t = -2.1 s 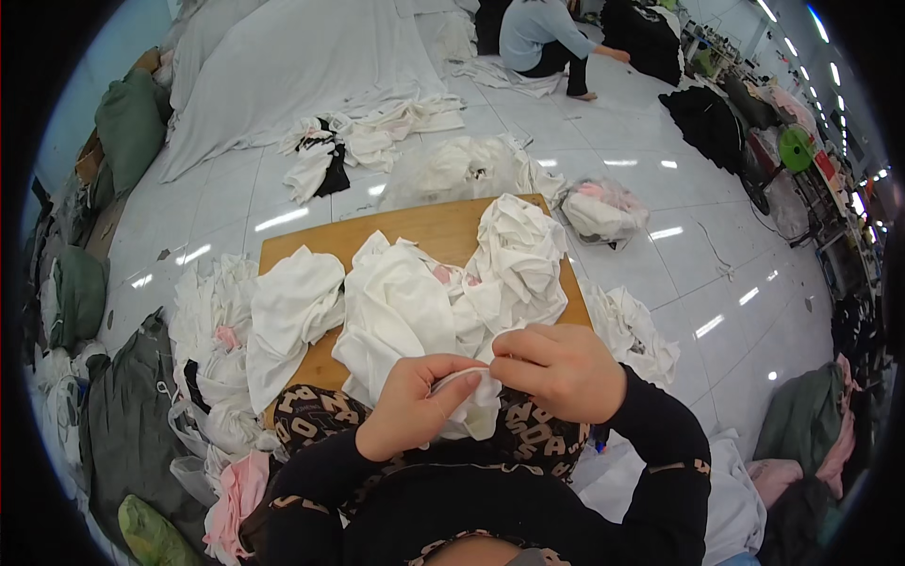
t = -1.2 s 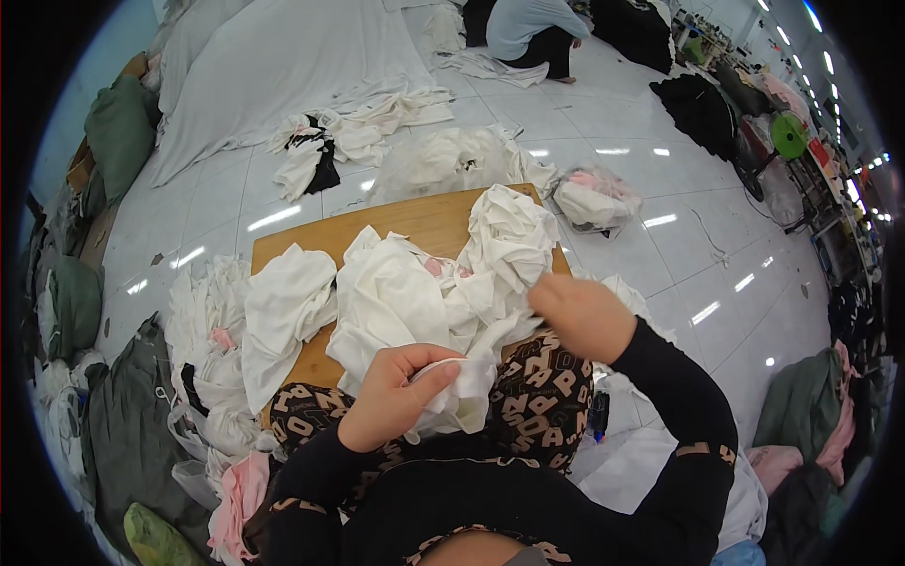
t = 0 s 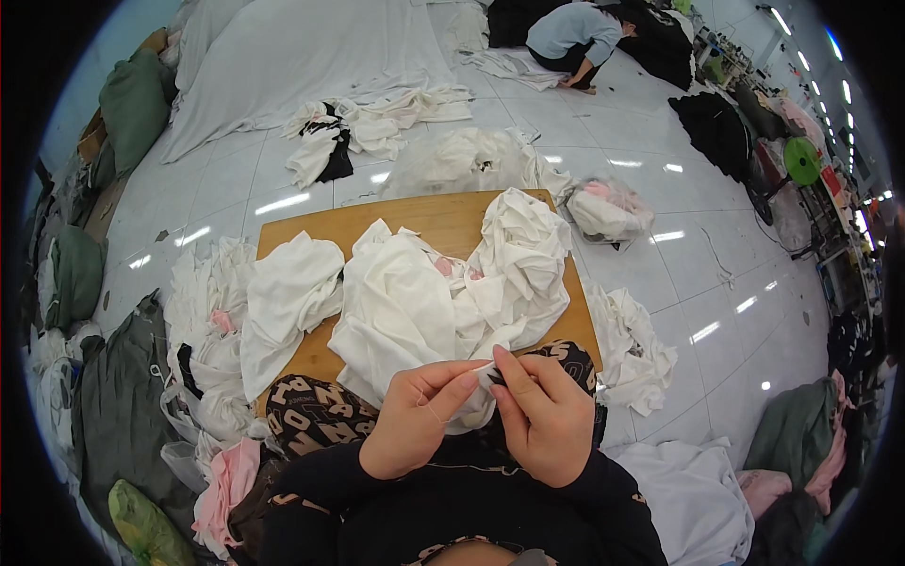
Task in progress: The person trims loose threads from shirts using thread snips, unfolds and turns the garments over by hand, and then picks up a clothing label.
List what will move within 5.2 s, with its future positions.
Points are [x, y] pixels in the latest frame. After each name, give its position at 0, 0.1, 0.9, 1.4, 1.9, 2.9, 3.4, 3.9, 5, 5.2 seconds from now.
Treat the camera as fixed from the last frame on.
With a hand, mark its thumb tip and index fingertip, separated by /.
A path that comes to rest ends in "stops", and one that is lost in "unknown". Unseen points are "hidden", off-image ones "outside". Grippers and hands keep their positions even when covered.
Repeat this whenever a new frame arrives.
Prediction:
red and black thread snips: [498, 376] [500, 377] [512, 370] [540, 354] [519, 402] [502, 383] [505, 384] [506, 382] [534, 381] [523, 389]
right hand: [500, 392]/[503, 352] [501, 392]/[505, 352] [500, 374]/[504, 339] [525, 373]/[530, 326] [490, 421]/[485, 362] [502, 401]/[503, 355] [506, 396]/[505, 356] [509, 392]/[508, 355] [510, 385]/[528, 328] [495, 388]/[493, 342]

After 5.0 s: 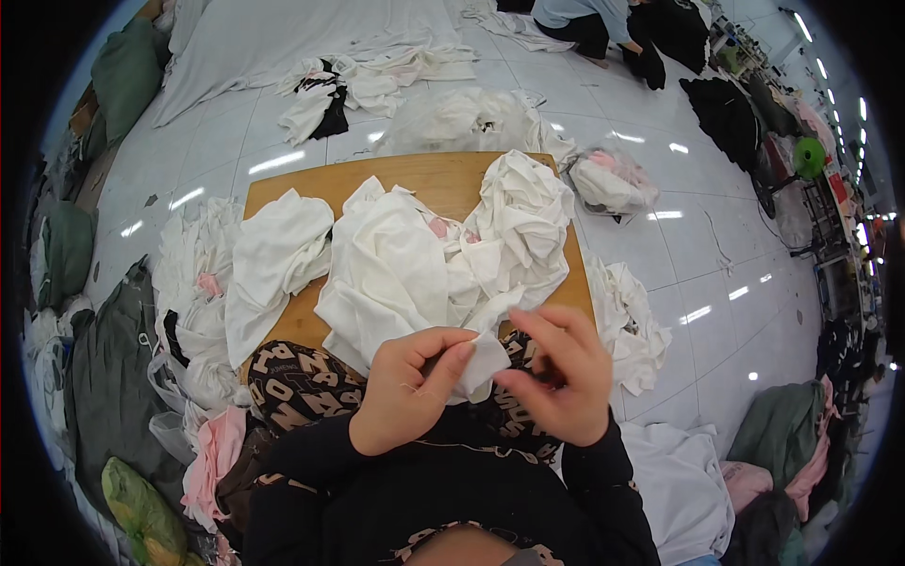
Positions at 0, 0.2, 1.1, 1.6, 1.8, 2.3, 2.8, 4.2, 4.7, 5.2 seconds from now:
white shirt: [404, 300] [409, 299] [453, 282] [447, 395] [467, 374] [426, 324] [379, 293] [468, 379] [487, 396] [443, 345]
red and black thread snips: [540, 368] [526, 374] [399, 390] [492, 363] [519, 352] [583, 321] [530, 368] [542, 326] hidden hidden
left hand: [470, 351]/[482, 343] [472, 348]/[481, 340] [405, 350]/[418, 342] [412, 334]/[419, 322] [355, 281]/[374, 284] [222, 260]/[208, 220] [458, 343]/[465, 333] [413, 242]/[429, 224] [428, 295]/[440, 288] [311, 180]/[302, 183]
right hand: [512, 369]/[537, 306] [494, 371]/[496, 319] [392, 408]/[374, 294] [473, 384]/[475, 350] [522, 338]/[521, 297] [547, 309]/[549, 290] [503, 355]/[500, 343] [508, 332]/[533, 298] [500, 348]/[507, 334] [436, 231]/[447, 195]

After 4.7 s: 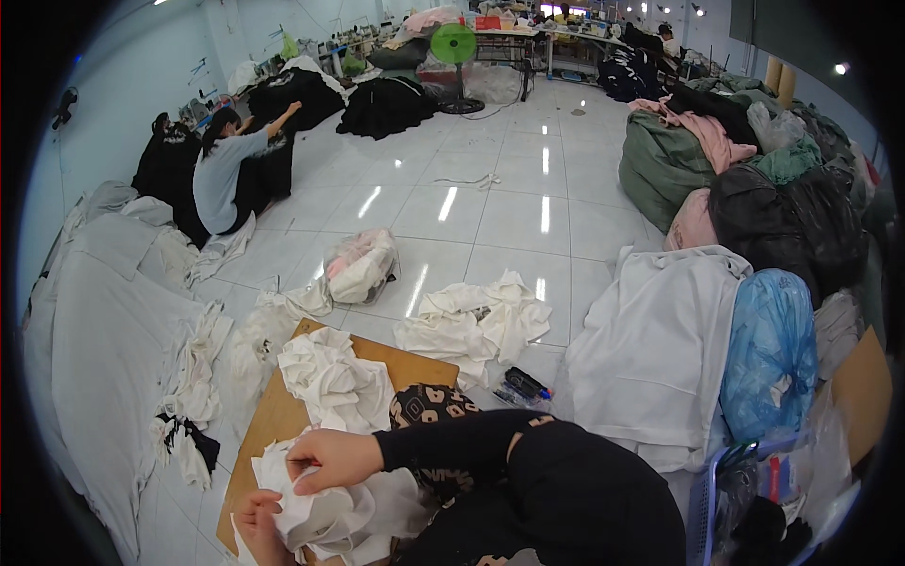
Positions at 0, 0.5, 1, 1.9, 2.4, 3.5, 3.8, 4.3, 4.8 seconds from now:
white shirt: [346, 512] [304, 514] [267, 470] [344, 517] [297, 505] [294, 521] [294, 514] [264, 508] [264, 509]
red and black thread snips: hidden hidden hidden [291, 466] hidden [297, 454] [274, 438] [295, 489] [293, 491]
left hand: [260, 505]/[268, 497] [193, 510]/[193, 514] [131, 474]/[118, 459] [286, 503]/[280, 499] [278, 498]/[281, 483] [279, 496]/[291, 484] [273, 497]/[284, 479] [293, 502]/[297, 485] [293, 503]/[298, 486]
right hand: [305, 492]/[310, 481] [225, 485]/[215, 469] [154, 421]/[136, 399] [288, 484]/[294, 473] [276, 466]/[277, 463] [282, 476]/[289, 471] [286, 463]/[260, 430] [305, 490]/[275, 474] [306, 489]/[275, 475]

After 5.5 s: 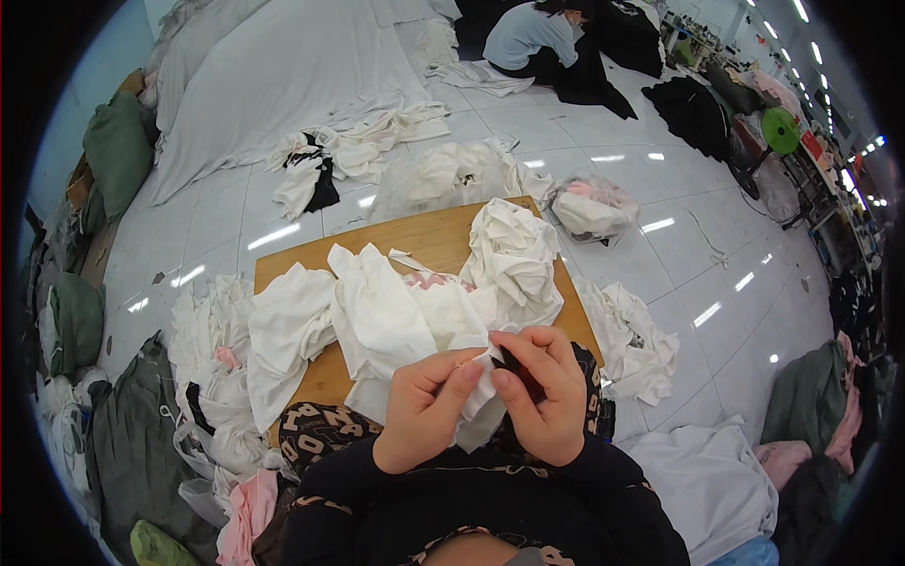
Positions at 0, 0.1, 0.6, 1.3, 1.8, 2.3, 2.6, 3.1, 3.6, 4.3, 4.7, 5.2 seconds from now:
white shirt: [420, 340] [422, 340] [416, 340] [509, 412] [497, 410] [500, 414] [493, 420] [493, 427] [508, 428] [472, 367] [430, 335] [426, 337]
red and black thread snips: [515, 368] [516, 369] [508, 366] [526, 355] [526, 397] [524, 363] [526, 365] [532, 374] [551, 416] [560, 350] [534, 383] [517, 379]
left hand: [476, 368]/[491, 355] [477, 367]/[491, 354] [473, 368]/[488, 352] [502, 360]/[493, 366] [490, 363]/[489, 356] [494, 365]/[491, 357] [492, 367]/[486, 350] [486, 372]/[477, 359] [484, 376]/[478, 370] [476, 371]/[486, 366] [479, 375]/[492, 368] [485, 387]/[501, 372]
right hand: [503, 374]/[501, 337] [505, 373]/[503, 336] [501, 372]/[501, 336] [523, 373]/[509, 333] [513, 368]/[494, 337] [518, 378]/[514, 344] [524, 378]/[536, 348] [519, 391]/[528, 356] [540, 370]/[526, 356] [521, 363]/[508, 344] [529, 394]/[529, 337] [520, 389]/[516, 351]

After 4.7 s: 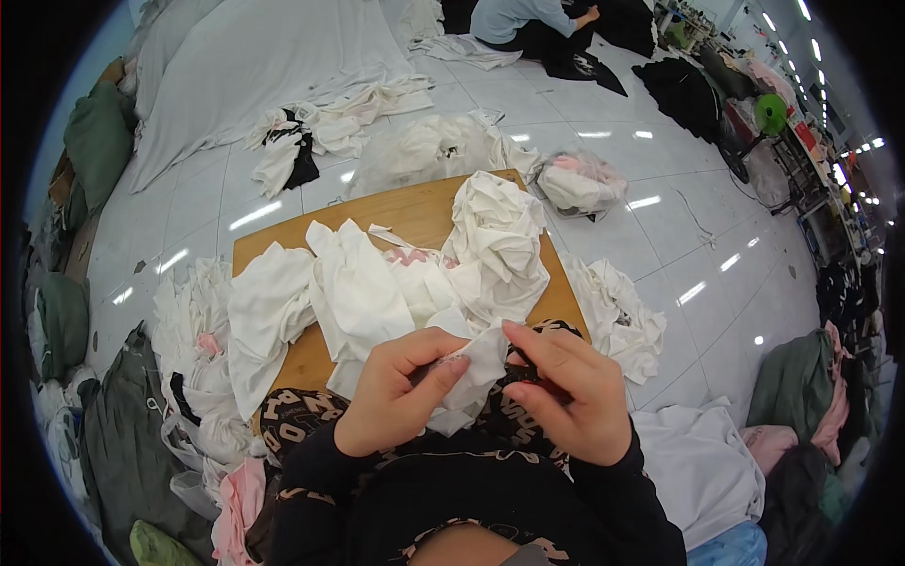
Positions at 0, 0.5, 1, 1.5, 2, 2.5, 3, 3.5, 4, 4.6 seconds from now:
white shirt: [410, 318] [406, 320] [404, 322] [407, 322] [413, 323] [433, 357] [431, 330] [407, 323] stops
red and black thread snips: [526, 374] [507, 368] [501, 363] [511, 368] [557, 359] [547, 343] [549, 334] [508, 370] stops
left hand: [464, 363]/[478, 354] [471, 376]/[489, 359] [474, 373]/[487, 356] [476, 371]/[486, 355] [465, 360]/[482, 351] [366, 291]/[395, 311] [472, 364]/[482, 350] [469, 365]/[481, 353] [475, 371]/[486, 358] [466, 369]/[479, 358]
right hand: [520, 385]/[521, 323] [510, 379]/[506, 338] [507, 372]/[502, 335] [496, 374]/[491, 330] [530, 363]/[527, 316] [515, 347]/[510, 353] [514, 339]/[510, 340] [514, 378]/[510, 341] [517, 376]/[511, 341] [497, 376]/[492, 334]

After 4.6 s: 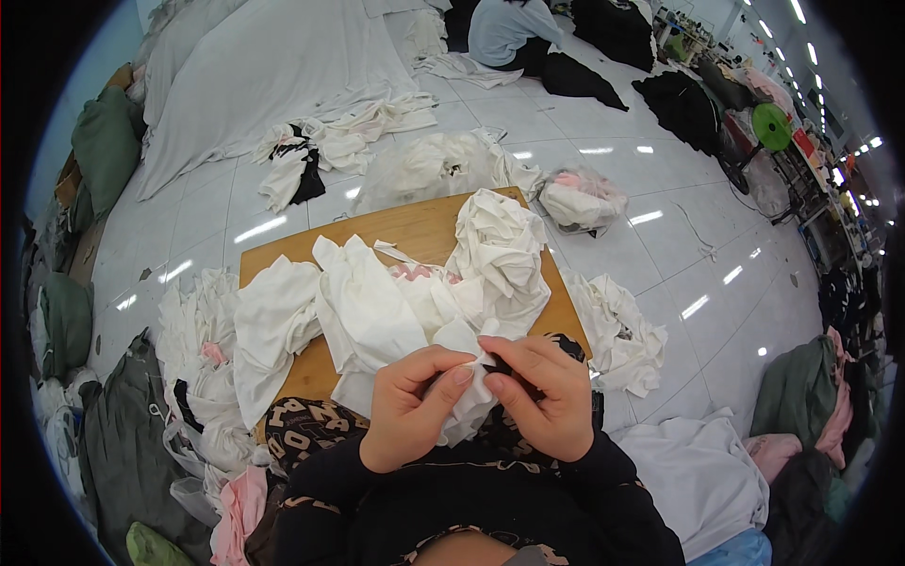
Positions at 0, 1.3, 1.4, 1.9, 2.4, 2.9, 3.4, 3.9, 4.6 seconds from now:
white shirt: [410, 334] [419, 336] [417, 335] [442, 372] [432, 367] [403, 329] [409, 333] stops
red and black thread snips: [503, 371] [596, 310] [529, 363] [533, 357] [527, 352] [533, 348] [500, 370] [501, 370] [547, 360]
left hand: [466, 373]/[478, 364] [469, 371]/[482, 366] [467, 362]/[482, 364] [401, 304]/[413, 337] [461, 383]/[462, 330] [462, 360]/[475, 353] [475, 379]/[483, 368] stops
right hand: [494, 379]/[490, 340] [541, 319]/[546, 305] [504, 365]/[492, 340] [500, 367]/[496, 374] [493, 360]/[490, 361] [517, 363]/[516, 317] [511, 379]/[502, 344] [514, 383]/[506, 347] [576, 334]/[538, 319]

